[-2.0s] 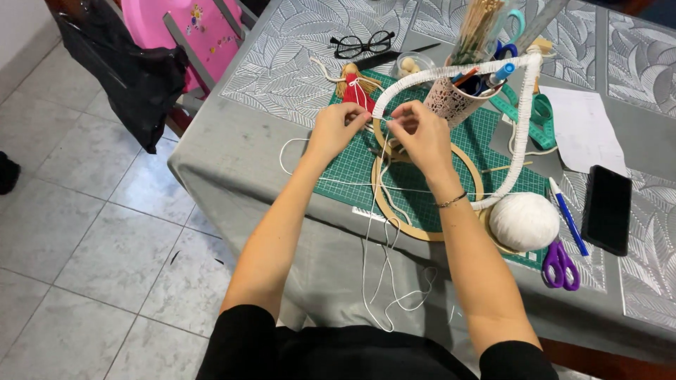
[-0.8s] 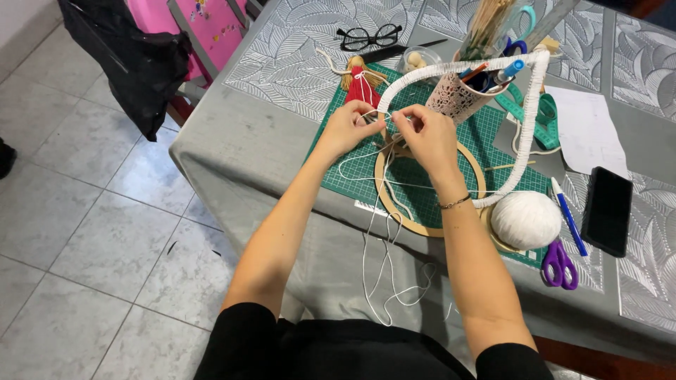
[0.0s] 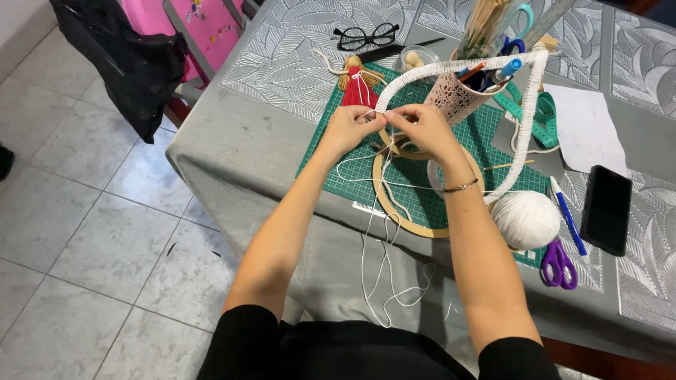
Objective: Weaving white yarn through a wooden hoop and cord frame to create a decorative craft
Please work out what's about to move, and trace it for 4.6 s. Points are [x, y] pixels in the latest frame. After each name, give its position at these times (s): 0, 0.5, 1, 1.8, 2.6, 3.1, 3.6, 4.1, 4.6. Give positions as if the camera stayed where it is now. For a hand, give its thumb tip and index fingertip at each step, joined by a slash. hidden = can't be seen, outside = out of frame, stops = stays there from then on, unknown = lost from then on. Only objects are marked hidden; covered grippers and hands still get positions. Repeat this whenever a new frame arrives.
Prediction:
white yarn strand: [375, 201] [374, 201] [385, 196] [392, 199] stops
left hand: [388, 123]/[379, 118] [388, 124]/[379, 121] [387, 123]/[380, 121] [387, 123]/[378, 122] [376, 123]/[375, 104] stops
right hand: [385, 115]/[386, 117] [384, 116]/[387, 117] [416, 103]/[413, 110] [384, 126]/[386, 125] [381, 116]/[385, 109] [381, 121]/[389, 116] [383, 123]/[389, 117] [388, 116]/[394, 111] [388, 123]/[392, 114]

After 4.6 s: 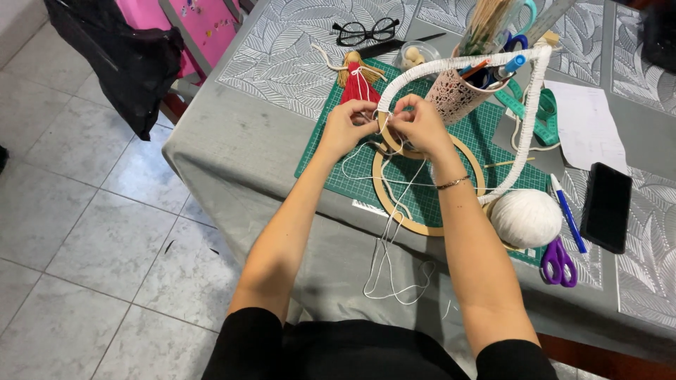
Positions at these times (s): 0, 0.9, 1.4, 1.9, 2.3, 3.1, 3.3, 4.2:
white yarn strand: [395, 201] [395, 199] [396, 198] [358, 133] [297, 169] [340, 155] [329, 164] [342, 177]
left hand: [381, 126]/[377, 107] [369, 112]/[373, 114] [375, 117]/[373, 111] [236, 94]/[237, 120] [104, 206]/[94, 229] [321, 182]/[324, 156] [291, 201]/[293, 193] [329, 201]/[323, 195]
right hand: [388, 122]/[392, 113] [374, 116]/[379, 121] [372, 112]/[380, 124] [373, 116]/[383, 127] [377, 111]/[387, 125] [378, 117]/[384, 126] stops

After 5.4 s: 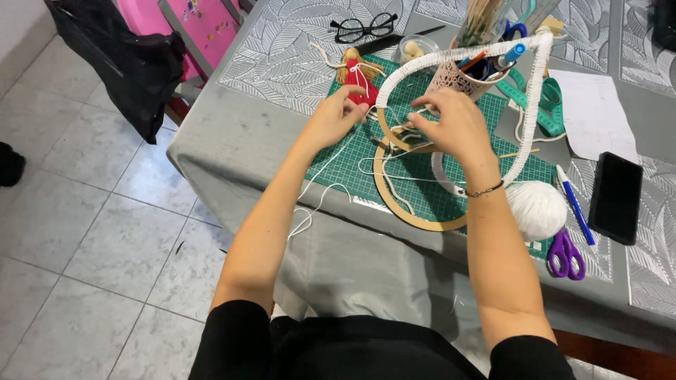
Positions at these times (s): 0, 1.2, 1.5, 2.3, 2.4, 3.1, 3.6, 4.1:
white yarn strand: [330, 161] [336, 185] [321, 174] [337, 185] [338, 184] [338, 185] [339, 184] [341, 173]
left hand: [367, 111]/[368, 94] [364, 106]/[362, 104] [403, 119]/[406, 116] [372, 107]/[367, 102] [377, 111]/[376, 111] [369, 124]/[370, 120] [374, 127]/[362, 110] [376, 122]/[375, 115]
right hand: [409, 116]/[412, 110] [399, 117]/[401, 119] [391, 102]/[389, 109] [379, 120]/[390, 116] [378, 118]/[391, 114] [380, 118]/[390, 109] [396, 108]/[399, 109] [390, 118]/[383, 115]

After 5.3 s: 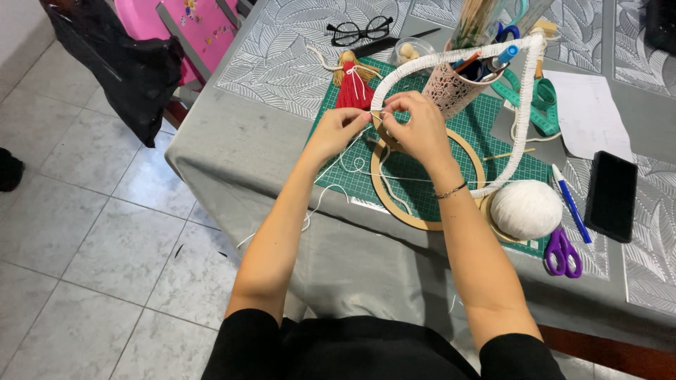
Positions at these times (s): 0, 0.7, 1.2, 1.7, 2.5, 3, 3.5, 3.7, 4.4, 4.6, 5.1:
white yarn strand: [338, 160] [387, 143] [388, 193] [386, 193] [389, 207] [388, 202] [385, 203] [389, 210] [388, 201] stops
left hand: [369, 117]/[374, 117] [375, 113]/[377, 119] [374, 115]/[376, 117] [376, 117]/[373, 113] [375, 116]/[375, 118] [375, 118]/[374, 115] [376, 120]/[374, 117] [376, 118]/[372, 115] [328, 121]/[328, 122] [338, 125]/[333, 106] [368, 112]/[371, 111]
right hand: [382, 115]/[387, 117] [507, 175]/[507, 185] [456, 287]/[442, 281] [387, 141]/[394, 140] [401, 320]/[403, 317] [385, 140]/[392, 138] [401, 216]/[396, 217] [394, 182]/[395, 173] [392, 118]/[402, 112] [392, 117]/[398, 105] [380, 110]/[383, 106]

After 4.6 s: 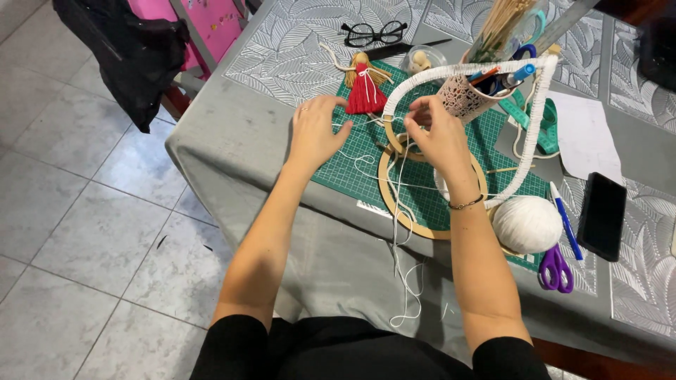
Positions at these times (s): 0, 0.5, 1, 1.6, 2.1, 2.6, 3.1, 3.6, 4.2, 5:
left hand: [349, 125]/[346, 107] [383, 116]/[386, 115] [374, 119]/[377, 120] [377, 116]/[380, 115] [375, 107]/[378, 112] [387, 124]/[363, 124] [387, 124]/[364, 125] [387, 112]/[371, 119] [381, 118]/[376, 110] [379, 124]/[378, 122]
right hand: [406, 123]/[413, 111] [395, 115]/[397, 111] [397, 117]/[400, 115] [407, 116]/[411, 111] [385, 132]/[398, 117] [409, 111]/[407, 111] [404, 109]/[401, 124] [397, 129]/[395, 123] [387, 121]/[394, 108] [382, 114]/[384, 113]

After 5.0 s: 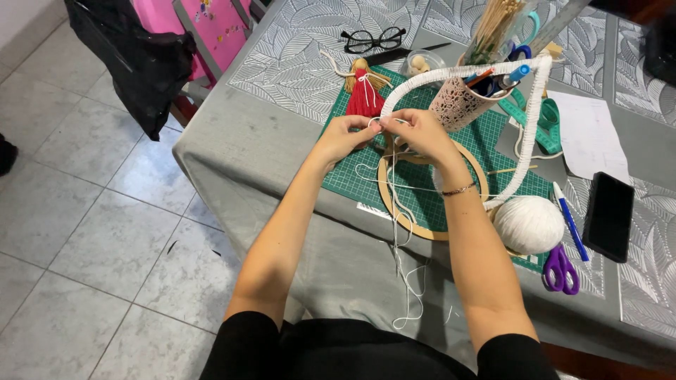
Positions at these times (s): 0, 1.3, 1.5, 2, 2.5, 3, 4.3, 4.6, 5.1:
white yarn strand: [394, 208] [360, 159] [340, 180] [364, 167] [353, 195] [356, 203] [349, 213] [342, 212] [338, 212]
left hand: [379, 128]/[378, 126] [304, 180]/[310, 183] [272, 261]/[291, 247] [383, 154]/[364, 124] [328, 256]/[328, 256] [346, 161]/[332, 133] [385, 149]/[382, 140] [366, 124]/[369, 121] [380, 122]/[377, 115]
right hand: [380, 119]/[383, 118] [382, 122]/[389, 128] [384, 119]/[391, 125] [383, 121]/[389, 126] [383, 123]/[388, 127] [381, 122]/[387, 128] [382, 123]/[389, 129] [415, 123]/[417, 121] [394, 123]/[392, 107]

